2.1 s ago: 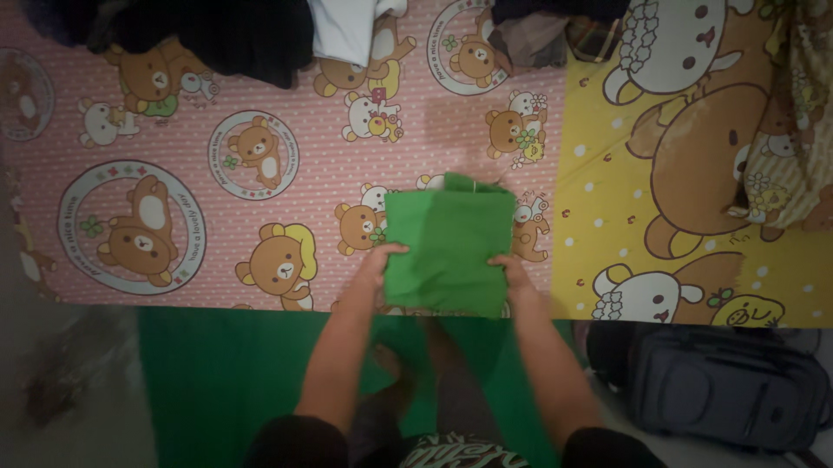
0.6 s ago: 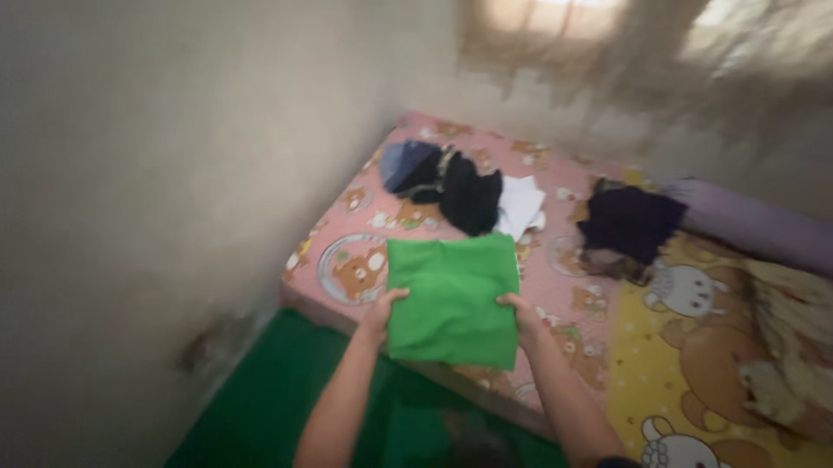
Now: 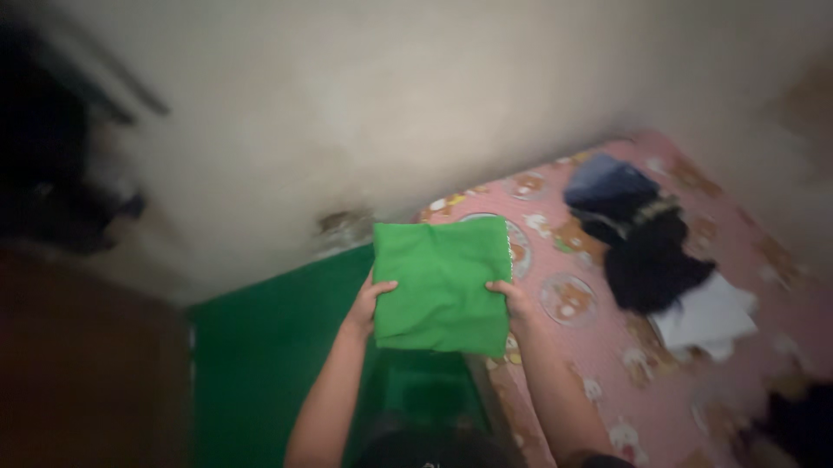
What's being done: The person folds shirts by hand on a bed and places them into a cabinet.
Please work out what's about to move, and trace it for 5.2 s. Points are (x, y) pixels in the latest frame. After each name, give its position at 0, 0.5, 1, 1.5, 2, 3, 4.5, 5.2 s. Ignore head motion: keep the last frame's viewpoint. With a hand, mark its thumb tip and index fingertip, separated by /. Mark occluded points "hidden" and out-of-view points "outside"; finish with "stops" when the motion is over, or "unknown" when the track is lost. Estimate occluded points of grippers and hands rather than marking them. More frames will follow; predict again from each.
folded green shirt: (440, 286) (309, 330) outside outside outside outside hidden hidden
left hand: (394, 285)/(396, 256) (267, 358)/(252, 330) outside outside outside outside outside outside
right hand: (489, 284)/(479, 272) (359, 294)/(345, 280) (151, 392)/(132, 378) outside outside outside unknown

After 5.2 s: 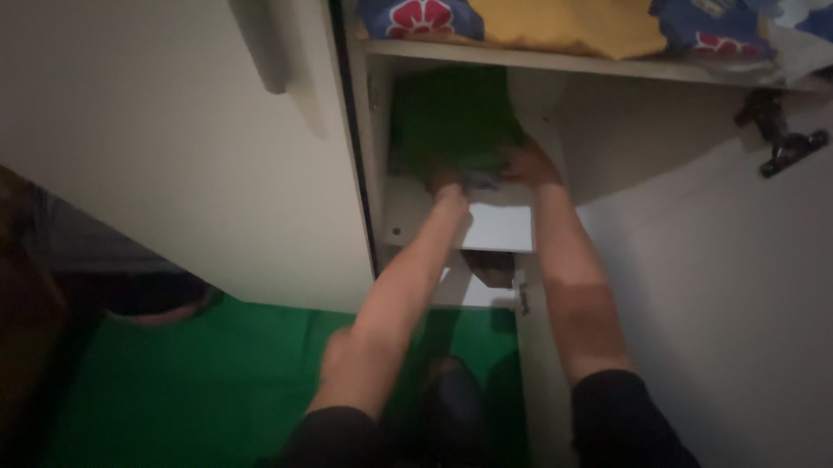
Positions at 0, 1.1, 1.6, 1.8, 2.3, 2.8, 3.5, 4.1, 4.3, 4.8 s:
folded green shirt: (454, 120) (423, 128) (423, 128) (423, 128) (423, 128) (423, 128) (423, 128) (423, 128) (423, 128) hidden
left hand: (447, 156)/(447, 150) (444, 218)/(443, 200) (450, 249)/(448, 211) (434, 266)/(433, 231) (398, 333)/(406, 306) outside unknown
right hand: (497, 141)/(498, 137) (468, 205)/(479, 185) (451, 250)/(453, 216) (438, 262)/(439, 233) (410, 332)/(413, 304) outside unknown

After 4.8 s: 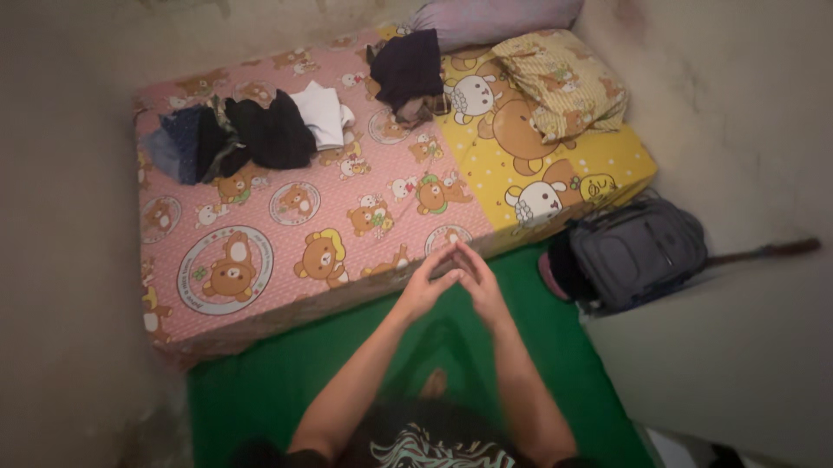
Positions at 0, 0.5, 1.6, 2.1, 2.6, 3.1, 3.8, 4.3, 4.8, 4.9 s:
white collared shirt: (323, 116) (323, 116) (323, 116) (323, 116) (321, 107) (306, 60) (229, 134) (209, 181) (298, 103) (330, 85)
left hand: (456, 275)/(452, 247) (432, 219)/(427, 201) (344, 146)/(340, 148) (335, 135)/(333, 137) (325, 149)/(323, 154) (309, 127)/(302, 125) (241, 153)/(244, 139) (234, 115)/(242, 102) (316, 114)/(304, 97) (311, 90)/(316, 86)
right hand: (459, 274)/(460, 245) (439, 213)/(432, 197) (347, 145)/(345, 145) (361, 128)/(365, 132) (327, 136)/(336, 139) (288, 71)/(306, 82) (241, 31)/(232, 37) (266, 158)/(261, 132) (334, 57)/(323, 20) (364, 47)/(364, 8)

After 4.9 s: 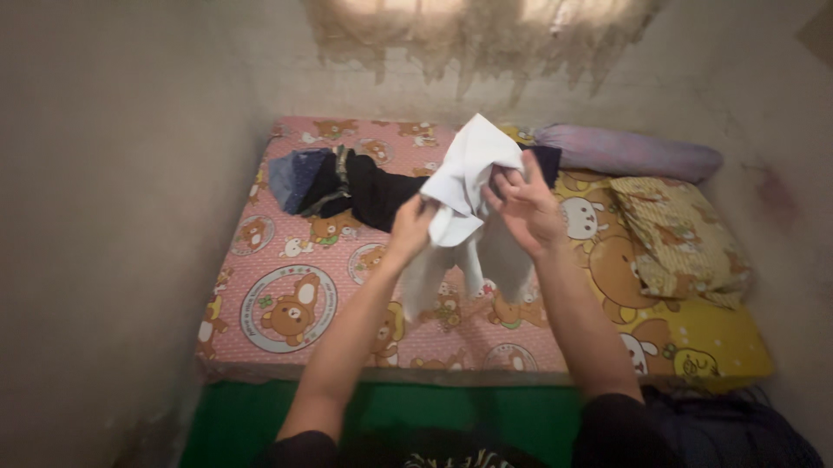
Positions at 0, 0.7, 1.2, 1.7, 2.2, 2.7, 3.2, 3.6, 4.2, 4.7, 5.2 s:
white collared shirt: (466, 214) (537, 285) (554, 253) (544, 243) (464, 318) (469, 300) (465, 283) (464, 277) (458, 277) (456, 275) (457, 264)
black garment: (383, 194) (383, 194) (383, 194) (383, 194) (383, 194) (383, 194) (383, 194) (383, 194) (393, 198) (369, 184) (324, 192)
left hand: (438, 199)/(442, 192) (560, 217)/(564, 230) (515, 215)/(530, 189) (476, 193)/(456, 186) (374, 272)/(366, 270) (375, 223)/(371, 211) (395, 236)/(387, 234) (409, 245)/(388, 230) (428, 297)/(421, 268) stops
right hand: (512, 188)/(519, 148) (561, 276)/(546, 217) (598, 200)/(592, 199) (625, 220)/(617, 205) (570, 279)/(561, 280) (626, 263)/(628, 259) (547, 245)/(548, 240) (513, 241)/(519, 225) (436, 206)/(448, 209) (376, 171)/(384, 168) (431, 240)/(432, 234)

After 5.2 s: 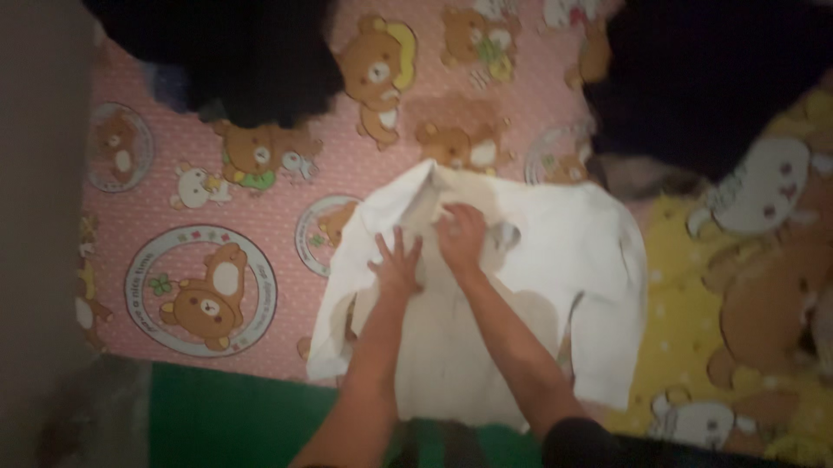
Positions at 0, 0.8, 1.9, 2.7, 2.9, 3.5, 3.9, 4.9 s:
white collared shirt: (475, 296) (476, 286) (463, 302) (515, 316) (527, 339) (472, 333) (429, 325) (439, 284)
left hand: (421, 292)/(419, 238) (370, 346)/(355, 338) (500, 298)/(473, 264) (595, 183)/(592, 176) (752, 304)/(746, 292) (635, 273)/(636, 259) (445, 232)/(452, 203) (396, 266)/(380, 258)
right hand: (443, 218)/(446, 207) (525, 395)/(546, 399) (567, 371)/(585, 379) (824, 355)/(812, 344) (766, 313)/(755, 298) (524, 370)/(552, 361) (472, 415)/(483, 405) (494, 308)/(497, 305)

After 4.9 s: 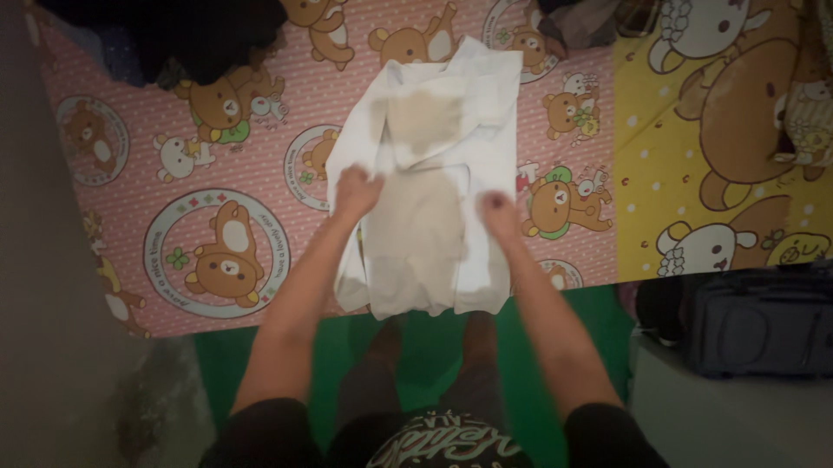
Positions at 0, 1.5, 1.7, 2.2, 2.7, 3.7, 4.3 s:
white collared shirt: (427, 189) (371, 207) (413, 189) (471, 177) (467, 166) (457, 175) (460, 185)
left hand: (380, 178)/(364, 177) (346, 201)/(370, 170) (394, 172)/(404, 167) (452, 206)/(424, 192) (505, 267)/(493, 269) (470, 345)/(458, 336) (427, 297)/(417, 281)
right hand: (486, 198)/(489, 198) (395, 91)/(423, 10) (530, 39)/(541, 2) (685, 46)/(665, 18) (601, 42)/(604, 39) (501, 275)/(509, 272) (510, 300)/(516, 284)

